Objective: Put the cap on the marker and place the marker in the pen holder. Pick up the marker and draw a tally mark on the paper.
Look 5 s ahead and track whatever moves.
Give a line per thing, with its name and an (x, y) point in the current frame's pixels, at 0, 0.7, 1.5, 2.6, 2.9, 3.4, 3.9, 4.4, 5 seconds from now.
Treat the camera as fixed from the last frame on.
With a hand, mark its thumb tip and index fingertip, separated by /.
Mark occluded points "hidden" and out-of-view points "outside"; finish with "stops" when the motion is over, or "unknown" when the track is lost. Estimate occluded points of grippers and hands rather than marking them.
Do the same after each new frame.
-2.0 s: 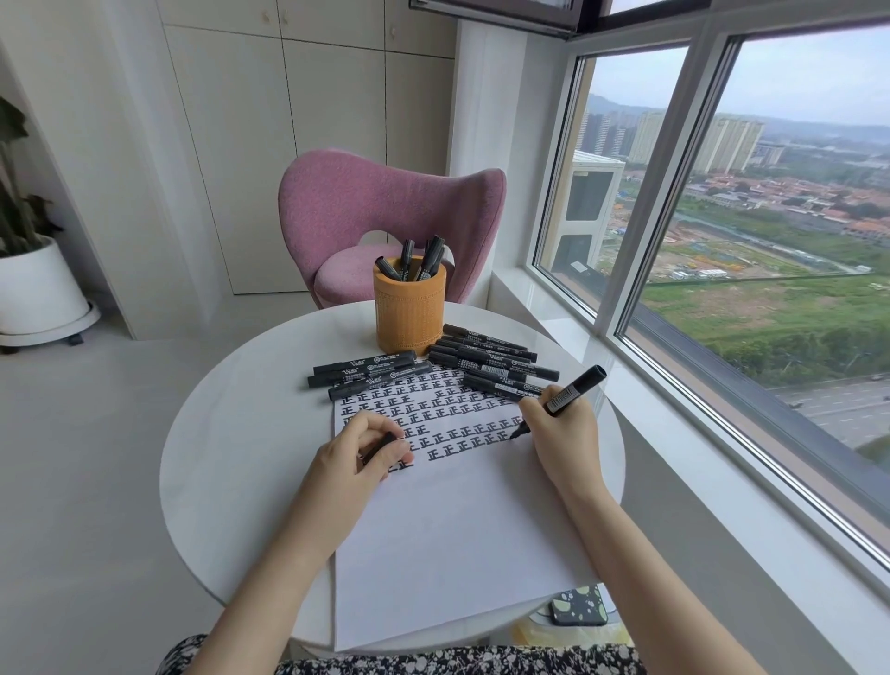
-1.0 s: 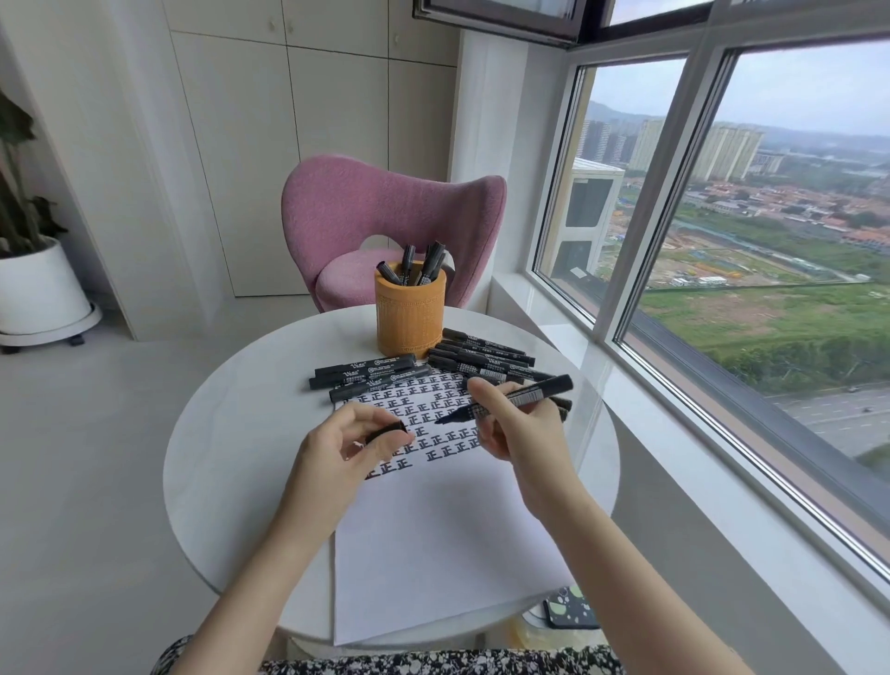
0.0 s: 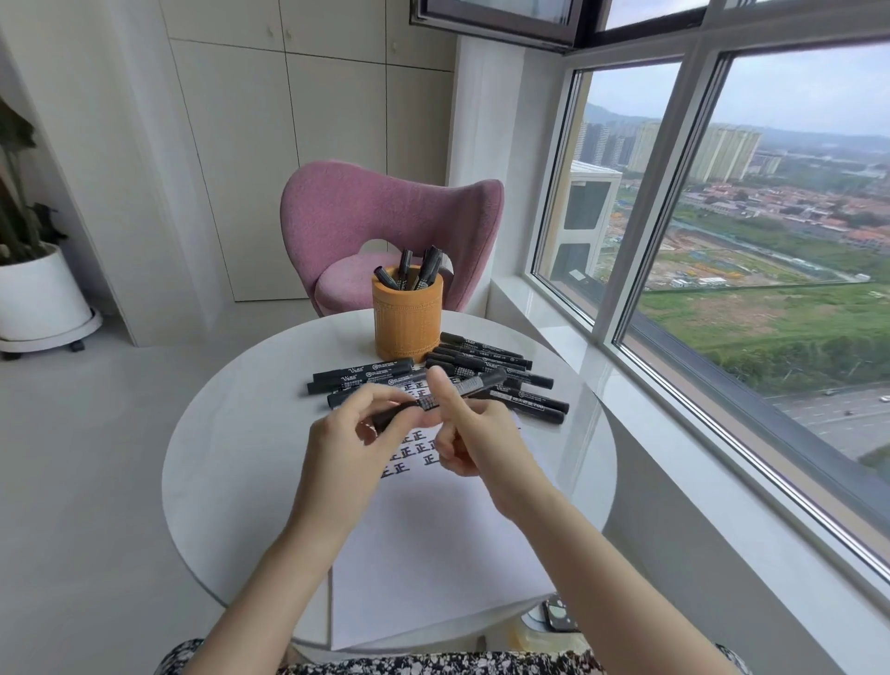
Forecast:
black marker: (445, 397) (431, 285) (419, 263) (433, 269) stops
black marker: (378, 385) (378, 385) (382, 380) (435, 382) (444, 390) (456, 396) (473, 400) (559, 403) (565, 402)
black marker cap: (391, 415) (426, 325) hidden hidden hidden hidden hidden hidden hidden
black marker cap: hidden hidden hidden (402, 403) (406, 420) (413, 425) (408, 441) (376, 444) (378, 446)
left hand: (418, 413)/(415, 403) (362, 385)/(367, 378) (355, 401)/(354, 378) (393, 411)/(404, 394) (428, 412)/(433, 416) (429, 416)/(431, 436) (455, 421)/(447, 430) (406, 442)/(399, 433) (405, 447)/(400, 438)
right hand: (423, 377)/(434, 439) (425, 282)/(435, 283) (408, 271)/(423, 270) (417, 374)/(429, 409) (426, 387)/(449, 418) (431, 395)/(445, 425) (449, 392)/(460, 425) (519, 396)/(540, 415) (530, 400)/(541, 431)

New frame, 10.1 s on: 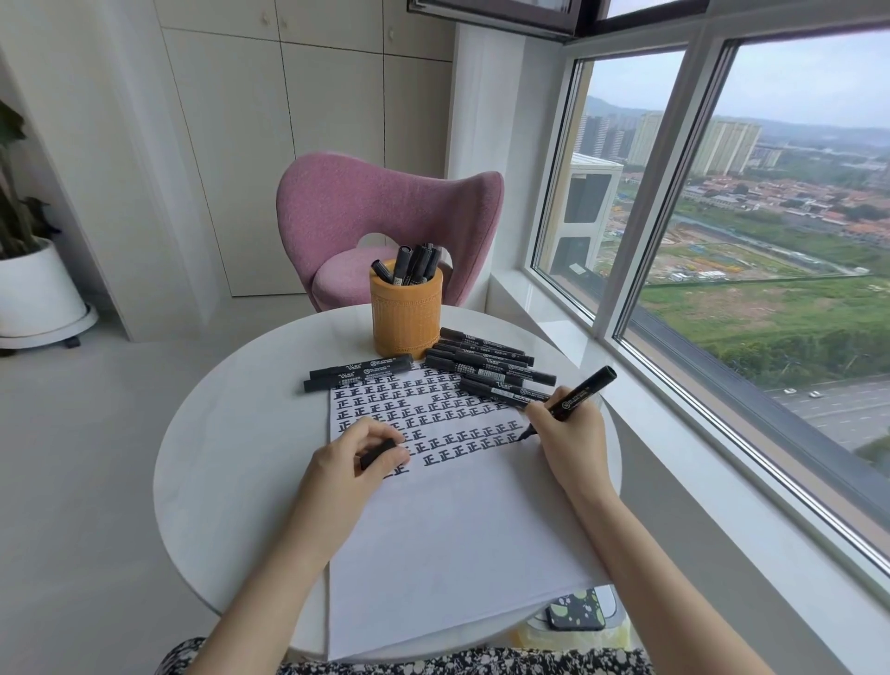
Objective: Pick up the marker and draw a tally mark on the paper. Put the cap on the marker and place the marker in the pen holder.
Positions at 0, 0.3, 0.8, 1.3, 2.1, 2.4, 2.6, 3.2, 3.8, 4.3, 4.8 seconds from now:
black marker: (569, 402) (582, 402) (566, 395) (478, 408) (430, 413) (409, 404) (405, 402) (442, 268) (420, 224) (403, 260) (403, 254)
black marker cap: (377, 451) (378, 446) (385, 441) (388, 441) (375, 437) (360, 428) (362, 416) (435, 309) hidden hidden hidden
left hand: (406, 451)/(402, 446) (407, 449)/(405, 442) (413, 447)/(399, 427) (414, 450)/(398, 431) (401, 440)/(396, 420) (385, 423)/(385, 412) (391, 407)/(389, 402) (367, 400)/(376, 394) (359, 409)/(371, 401) (357, 409)/(371, 400) (314, 383)/(325, 366)
right hand: (534, 412)/(549, 424) (540, 397)/(558, 421) (531, 368)/(528, 398) (444, 394)/(479, 419) (396, 394)/(438, 426) (403, 398)/(421, 433) (408, 414)/(418, 397) (434, 268)/(445, 267) (425, 233)/(434, 174) (415, 265)/(408, 243) (431, 294)/(424, 270)

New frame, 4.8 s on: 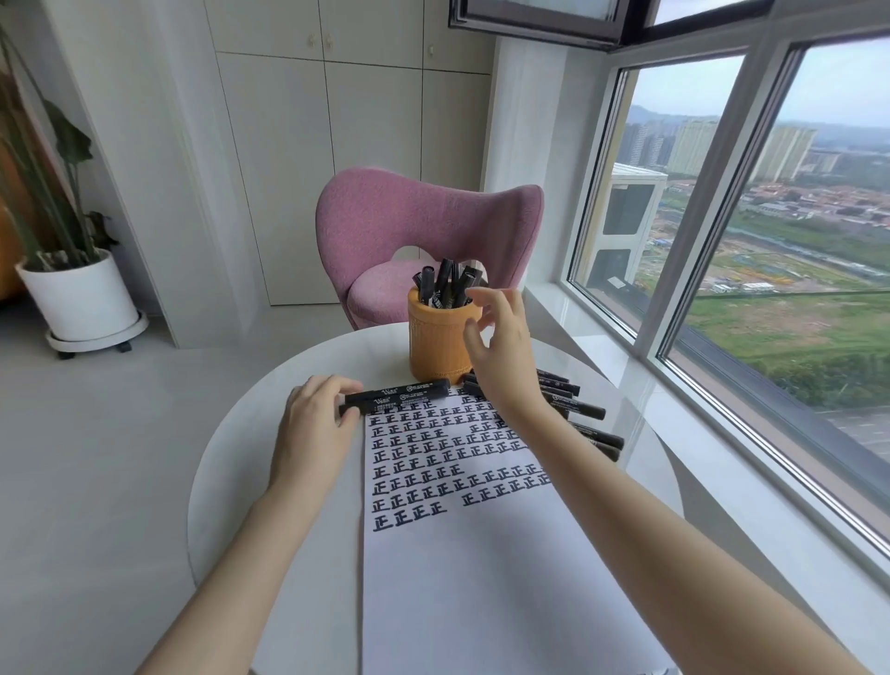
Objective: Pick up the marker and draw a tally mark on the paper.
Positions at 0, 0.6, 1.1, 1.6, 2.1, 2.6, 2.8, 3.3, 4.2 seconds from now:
black marker: (395, 401) (396, 405) (442, 421) (446, 452) (452, 469) (442, 496) stops
black marker cap: hidden (356, 418) (399, 453) (393, 483) (372, 513) (320, 499) (323, 502) (325, 509) (325, 510)
left hand: (349, 409)/(361, 391) (363, 424)/(364, 413) (400, 460)/(409, 443) (413, 472)/(418, 494) (412, 513)/(420, 510) (351, 489)/(353, 487) (353, 491)/(360, 489) (359, 498)/(361, 499) (360, 498)/(363, 501)
right hand: (472, 319)/(465, 294) (471, 389)/(452, 382) (406, 426)/(412, 437) (404, 453)/(411, 490) (407, 462)/(433, 509) (408, 482)/(421, 502) (393, 472)/(429, 517) (412, 491)/(432, 509) (415, 490)/(438, 506)

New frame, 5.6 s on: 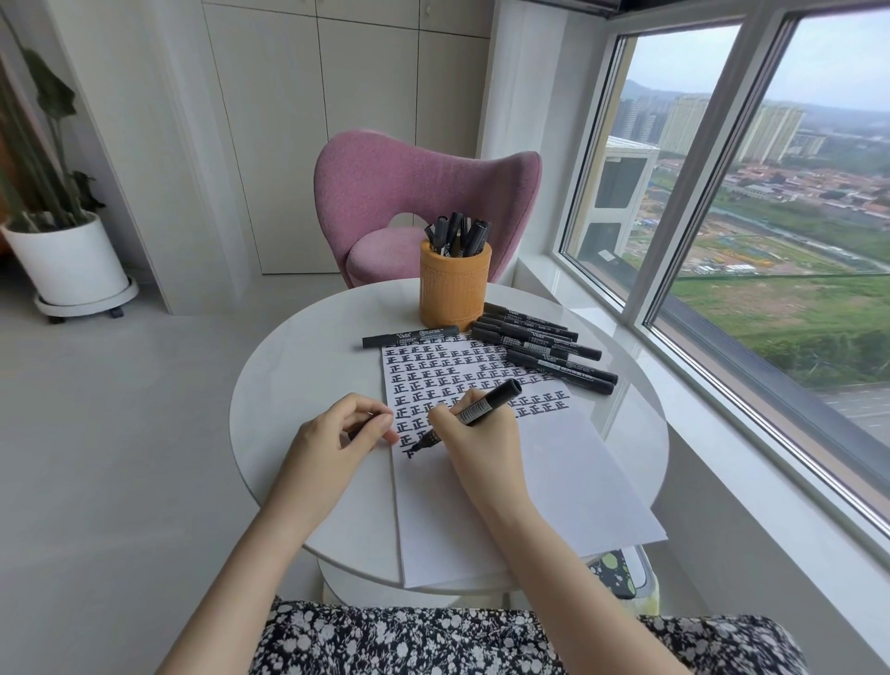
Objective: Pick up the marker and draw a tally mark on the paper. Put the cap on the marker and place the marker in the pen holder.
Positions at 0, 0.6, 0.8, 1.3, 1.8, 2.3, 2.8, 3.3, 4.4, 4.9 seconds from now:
black marker: (466, 416) (463, 418) (463, 418) (461, 418) (470, 418) (490, 400) (504, 386) (497, 392) (492, 272) (483, 202)
black marker cap: (357, 427) (357, 428) (358, 427) (358, 426) (360, 425) (365, 417) (402, 410) (431, 416) (489, 319) hidden
left hand: (388, 416)/(391, 419) (388, 417)/(391, 420) (388, 419)/(390, 420) (388, 419)/(390, 420) (390, 419)/(391, 420) (389, 414)/(398, 408) (426, 418)/(413, 401) (459, 419)/(445, 415) (451, 305)/(455, 305) (423, 326)/(431, 320)
right hand: (440, 410)/(458, 421) (433, 415)/(454, 423) (434, 416)/(454, 423) (431, 418)/(455, 424) (443, 416)/(464, 423) (445, 372)/(475, 405) (470, 371)/(512, 391) (467, 390)/(501, 404) (479, 277)/(489, 282) (478, 213)/(491, 155)

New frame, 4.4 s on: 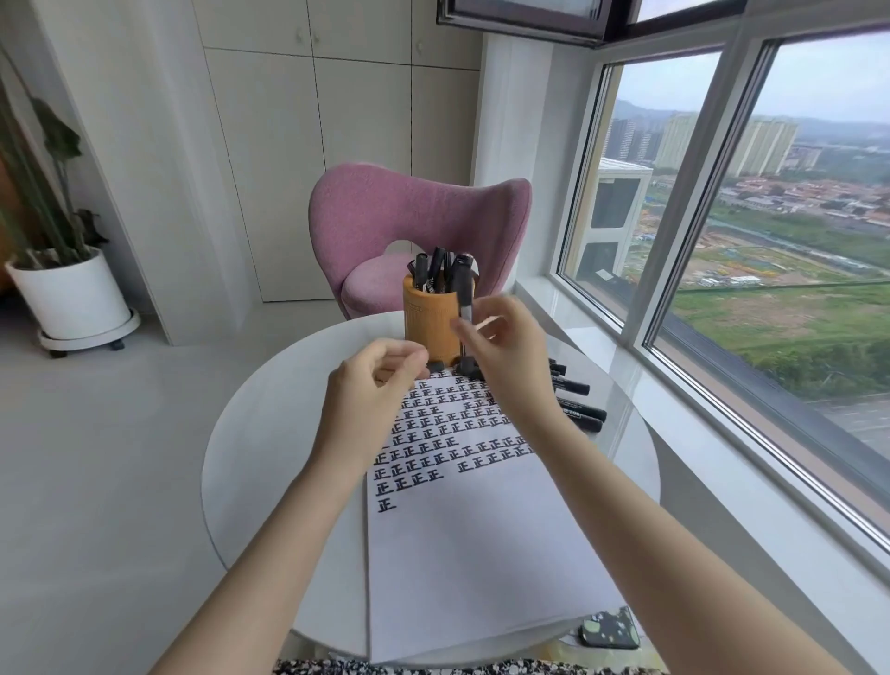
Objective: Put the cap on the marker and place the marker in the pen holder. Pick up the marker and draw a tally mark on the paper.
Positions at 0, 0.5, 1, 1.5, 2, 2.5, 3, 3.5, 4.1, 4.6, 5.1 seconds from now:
black marker: (464, 316) (457, 244) (459, 273) stops
black marker: (574, 420) (574, 420) (574, 420) (574, 420) (544, 399) (539, 402) (464, 436) (453, 438) (421, 469) (434, 465) (449, 468)
black marker cap: hidden hidden hidden hidden hidden hidden (420, 437) (402, 439) (386, 467) (380, 465) (348, 444)
left hand: (424, 350)/(429, 350) (402, 367)/(410, 361) (395, 380)/(401, 372) (397, 409)/(407, 399) (403, 427)/(415, 420) (403, 431)/(418, 426) (439, 444)/(444, 426) (423, 436)/(435, 426) (418, 457)/(417, 461) (427, 453)/(426, 447) (360, 441)/(373, 434)
right hand: (456, 319)/(466, 323) (456, 251)/(467, 195) (452, 285)/(453, 241) (523, 399)/(521, 386) (529, 408)/(538, 395) (528, 406)/(528, 403) (450, 438)/(452, 431) (449, 424)/(466, 425) (424, 431)/(452, 438) (427, 430)/(453, 437) (429, 417)/(426, 451)

